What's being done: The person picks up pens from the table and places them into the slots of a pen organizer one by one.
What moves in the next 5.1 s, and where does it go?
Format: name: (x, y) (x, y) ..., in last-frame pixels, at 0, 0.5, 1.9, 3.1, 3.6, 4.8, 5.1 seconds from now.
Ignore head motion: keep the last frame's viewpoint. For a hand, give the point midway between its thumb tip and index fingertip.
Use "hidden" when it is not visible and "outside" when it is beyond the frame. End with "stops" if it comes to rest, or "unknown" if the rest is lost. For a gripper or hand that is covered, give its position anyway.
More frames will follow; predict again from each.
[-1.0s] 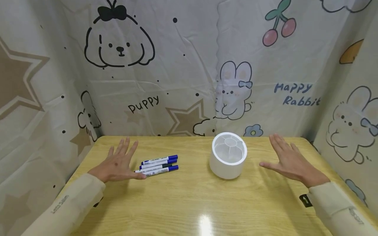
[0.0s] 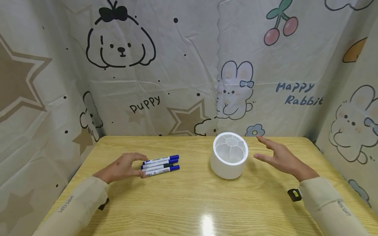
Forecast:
white marker with blue cap: (161, 171) (161, 172) (165, 165) (181, 140) (195, 135) (211, 135) (213, 137)
left hand: (149, 165) (147, 175) (150, 161) (166, 136) (179, 130) (202, 128) (207, 129)
right hand: (253, 144) (249, 144) (242, 146) stops

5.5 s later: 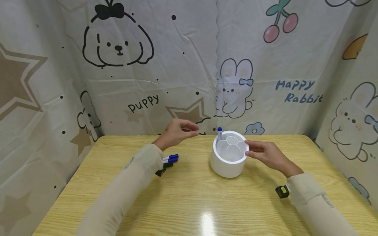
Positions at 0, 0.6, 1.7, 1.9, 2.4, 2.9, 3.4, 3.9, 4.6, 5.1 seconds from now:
white marker with black cap: (153, 169) (153, 169) (153, 169) (153, 169) (154, 170) (160, 166) (171, 151) (183, 144) (201, 140) (210, 139)
left hand: (198, 131) (176, 143) (150, 163) (147, 167) (144, 172) (149, 161) (157, 148) (169, 140) (187, 135) (197, 132)

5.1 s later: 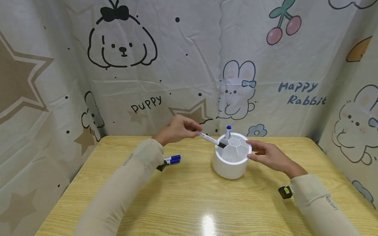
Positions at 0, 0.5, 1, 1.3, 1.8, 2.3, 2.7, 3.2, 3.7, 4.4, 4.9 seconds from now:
white marker with blue cap: (171, 163) (171, 163) (171, 163) (171, 163) (171, 163) (171, 163) (171, 163) (162, 165) (160, 166) (169, 165) (179, 157)
left hand: (199, 133) (209, 133) (210, 134) (198, 139) (174, 148) (159, 155) (155, 162) (153, 164) (151, 167) (157, 162) (166, 153)

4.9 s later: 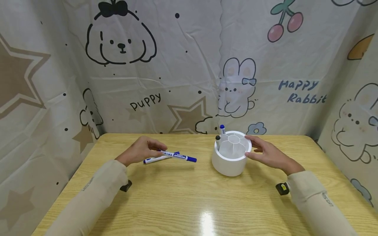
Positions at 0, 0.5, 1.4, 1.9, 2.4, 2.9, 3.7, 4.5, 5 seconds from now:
white marker with blue cap: (178, 156) (192, 151) (210, 146) (215, 146) (219, 148) stops
left hand: (165, 151) (177, 145) (196, 139) (205, 138) (212, 138) (210, 138) (181, 148) (158, 155) (152, 157)

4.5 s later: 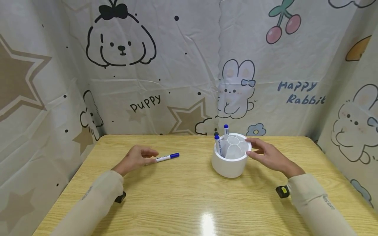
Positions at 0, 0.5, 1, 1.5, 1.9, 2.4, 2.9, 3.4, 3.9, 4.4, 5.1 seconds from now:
white marker with blue cap: (164, 158) (164, 158) (161, 159) (160, 157) (160, 154) (165, 156) (170, 156) (176, 155) (182, 153) (195, 150) (207, 148)
left hand: (158, 156) (152, 158) (149, 161) (149, 162) (149, 155) (152, 149) (156, 146) (159, 143) (164, 141) (173, 138) (185, 136)

